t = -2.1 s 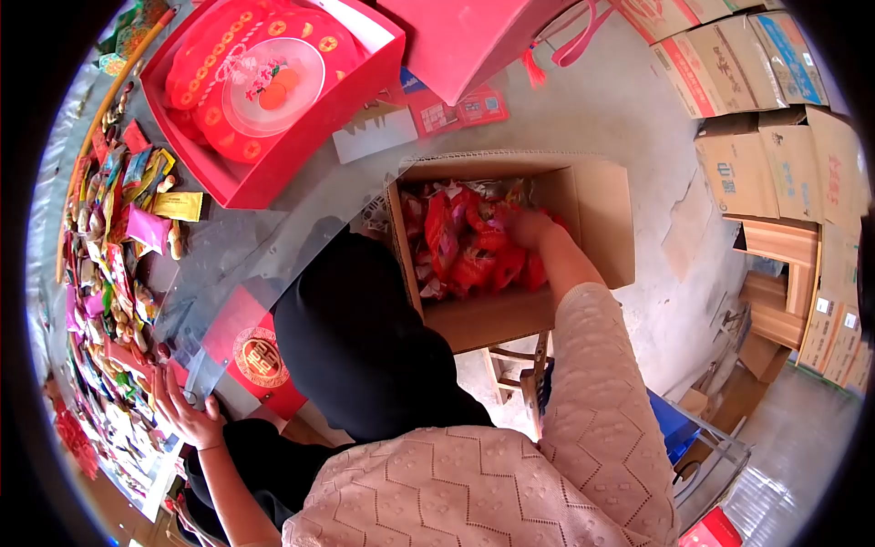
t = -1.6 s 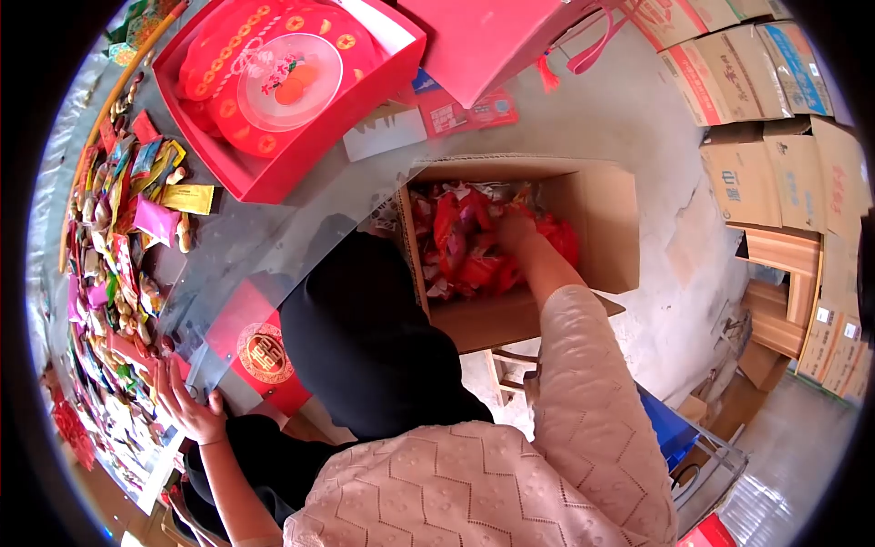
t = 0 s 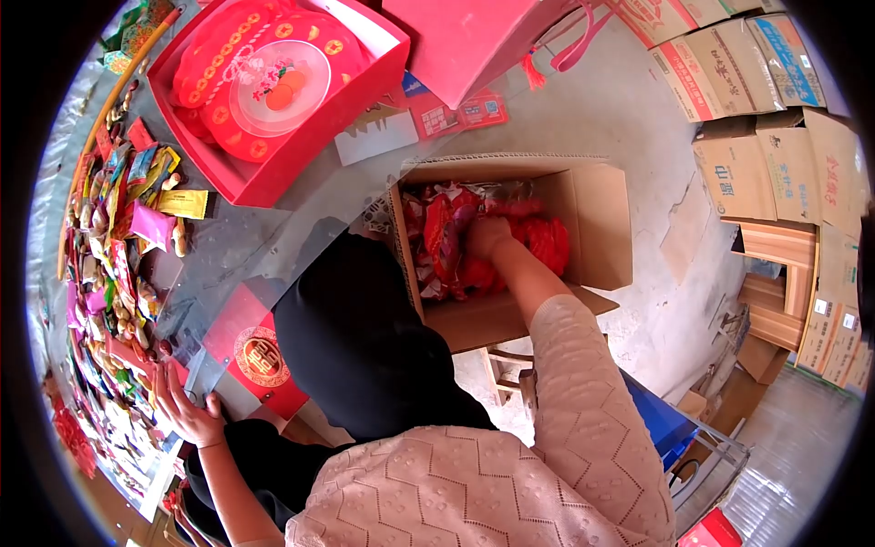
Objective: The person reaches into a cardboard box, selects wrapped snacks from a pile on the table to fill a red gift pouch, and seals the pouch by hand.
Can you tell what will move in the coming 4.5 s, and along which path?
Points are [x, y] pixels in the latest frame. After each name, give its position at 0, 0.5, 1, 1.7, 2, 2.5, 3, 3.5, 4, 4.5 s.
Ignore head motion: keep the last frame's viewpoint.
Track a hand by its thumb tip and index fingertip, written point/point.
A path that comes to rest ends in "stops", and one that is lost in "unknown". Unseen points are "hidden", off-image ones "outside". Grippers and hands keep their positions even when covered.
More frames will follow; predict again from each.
filled red snack pouch: [443, 237] [443, 237] [443, 237] [443, 237] [443, 237] [443, 237] [443, 237] [445, 233] [442, 235] [437, 254]
right hand: [469, 244]/[473, 233] [464, 269]/[464, 254] [495, 204]/[490, 192] [487, 202]/[487, 198] [511, 202]/[514, 198] [483, 236]/[475, 228] [489, 237]/[467, 225] [436, 300]/[431, 297] [426, 251]/[435, 242] [425, 311]/[423, 305]

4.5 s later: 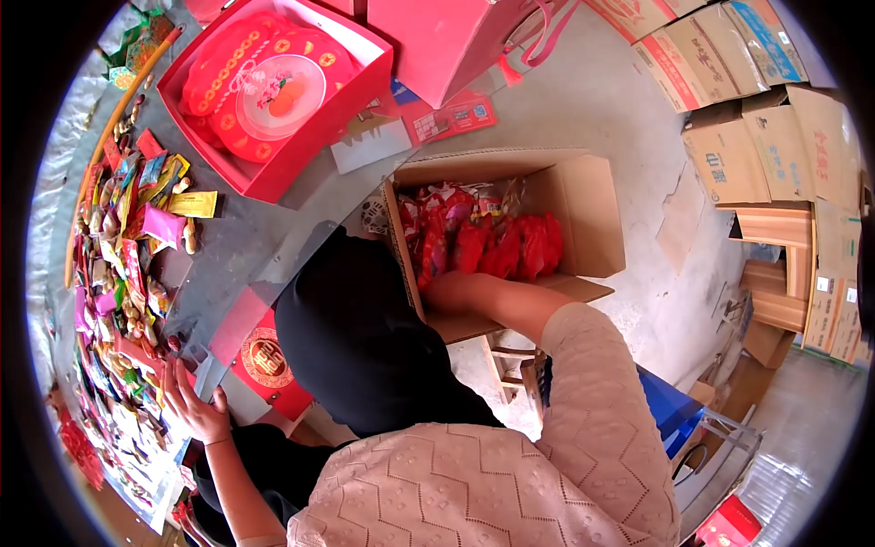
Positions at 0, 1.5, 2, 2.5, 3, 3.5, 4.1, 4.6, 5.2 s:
filled red snack pouch: [433, 252] [432, 267] [428, 273] [428, 269] [428, 269] [428, 269] [428, 269] [428, 269] hidden
right hand: [424, 306]/[422, 302] [422, 240]/[425, 226] [435, 272]/[425, 256] [459, 236]/[464, 225] [467, 238]/[475, 221] [489, 222]/[493, 213] [498, 188]/[495, 183] [448, 215]/[456, 217] outside

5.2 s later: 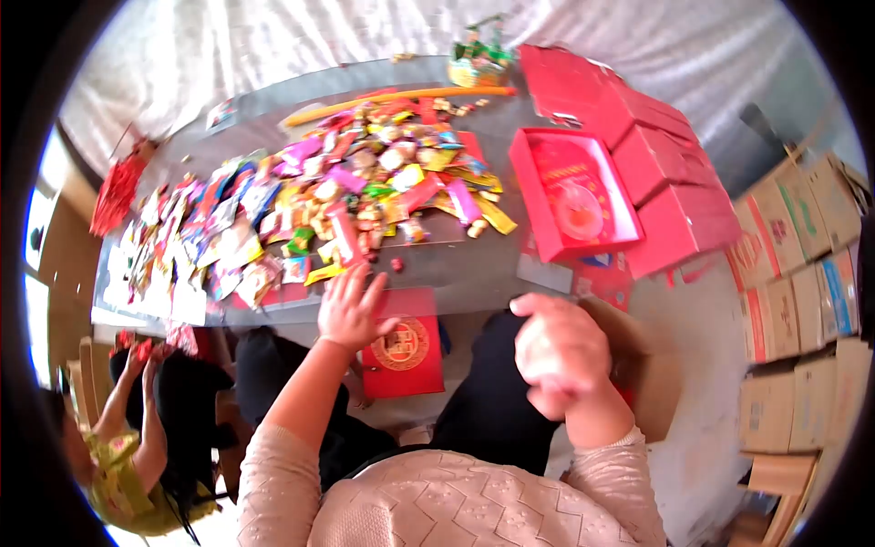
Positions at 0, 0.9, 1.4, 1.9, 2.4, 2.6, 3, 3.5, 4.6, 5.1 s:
right hand: [524, 385]/[539, 378] outside outside outside unknown

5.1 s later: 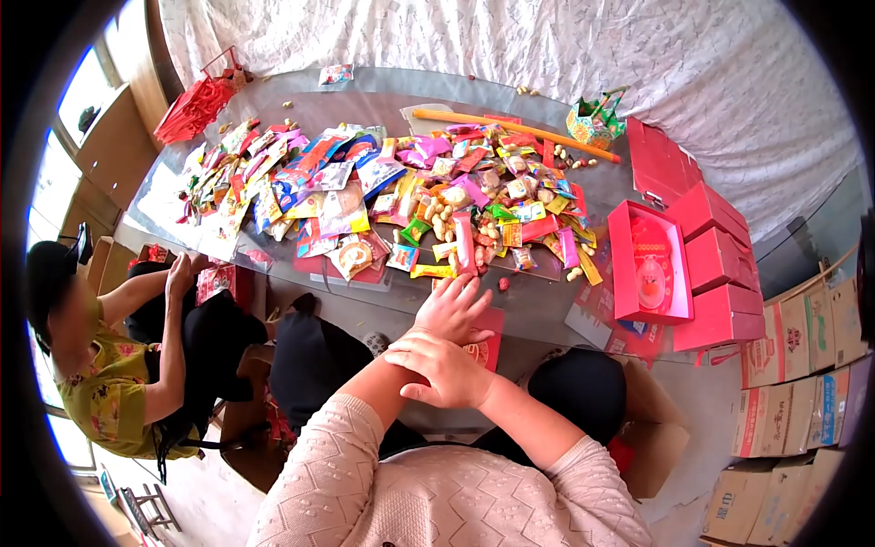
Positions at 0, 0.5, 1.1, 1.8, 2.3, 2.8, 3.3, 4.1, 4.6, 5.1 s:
red gift pouch with clear round window: hidden hidden hidden hidden hidden hidden hidden hidden [653, 276] [640, 261]
right hand: [399, 394]/[391, 356] [400, 408]/[378, 371] [504, 302]/[510, 302] [494, 312]/[503, 292] [494, 311]/[503, 294] [495, 311]/[503, 294] [495, 310]/[503, 293] [501, 310]/[508, 292] [626, 295]/[635, 283] [622, 272]/[647, 246]

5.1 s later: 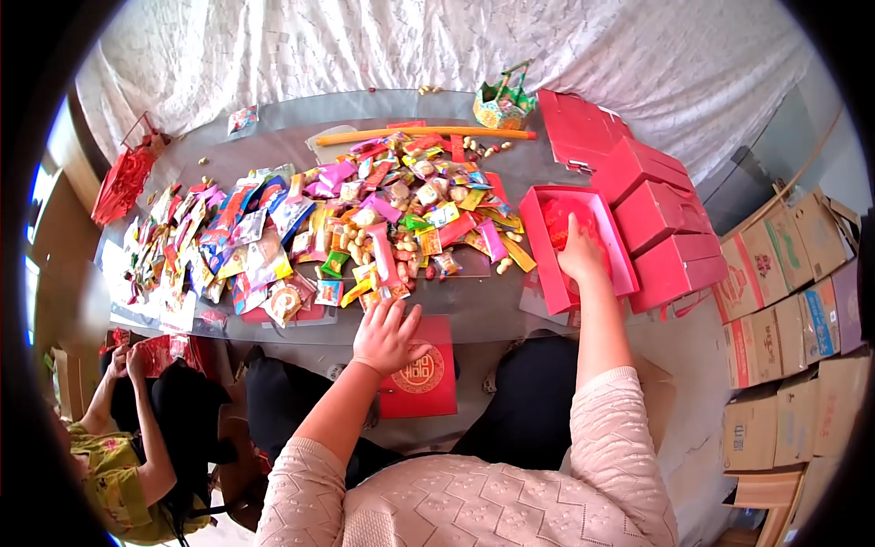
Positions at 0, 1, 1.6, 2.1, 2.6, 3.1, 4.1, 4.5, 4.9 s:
red gift pouch with clear round window: [571, 235] [411, 385] [372, 429] [391, 426] [380, 412] [372, 349] [382, 328] [378, 323] [372, 303]
left hand: [427, 346]/[417, 307] [361, 335]/[354, 316] [347, 394]/[348, 391] [332, 422]/[329, 409] [297, 364]/[313, 357] [295, 257]/[340, 272] [369, 299]/[378, 296] [367, 296]/[375, 294] [360, 297]/[351, 297]
right hand: [555, 251]/[576, 218] [429, 355]/[421, 345] [383, 404]/[366, 376] [421, 409]/[415, 404] [422, 386]/[415, 370] [398, 322]/[396, 300] [395, 287]/[386, 264] [391, 290]/[380, 269] [398, 276]/[407, 273]

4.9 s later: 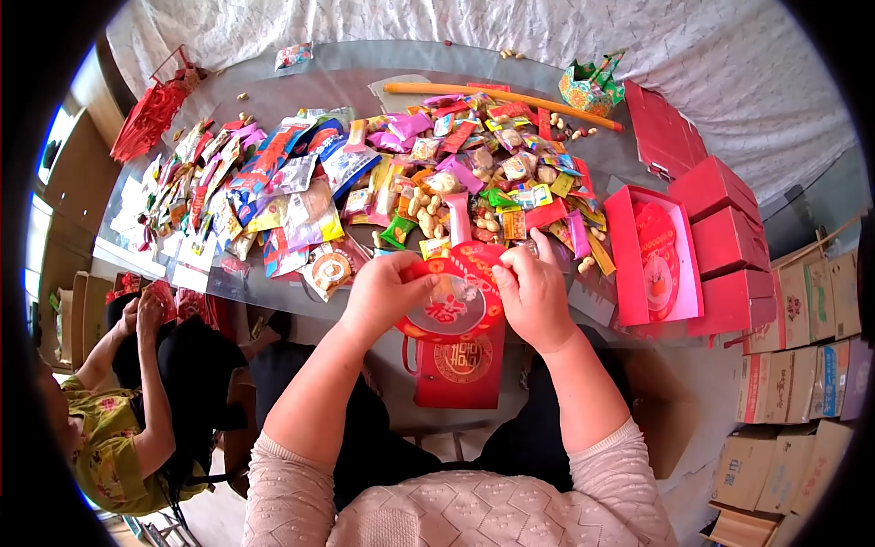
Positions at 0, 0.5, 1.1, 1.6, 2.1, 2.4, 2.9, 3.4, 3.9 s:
red gift pouch with clear round window: [453, 293] [445, 244] [448, 228] [434, 277] [438, 308] [444, 353] [453, 371] [459, 364] [457, 354]
left hand: [434, 281]/[421, 279] [395, 241]/[392, 235] [412, 256]/[407, 242] [380, 242]/[378, 238] [407, 283]/[396, 280] [435, 358]/[458, 320] [445, 408]/[476, 359] [447, 402]/[481, 350] [451, 388]/[485, 334]
right hand: [494, 267]/[506, 266] [528, 257]/[515, 242] [534, 263]/[519, 238] [509, 281]/[491, 265] [500, 314]/[482, 301] [492, 372]/[495, 354] [487, 378]/[498, 365] [491, 242]/[494, 216] [494, 252]/[489, 231]

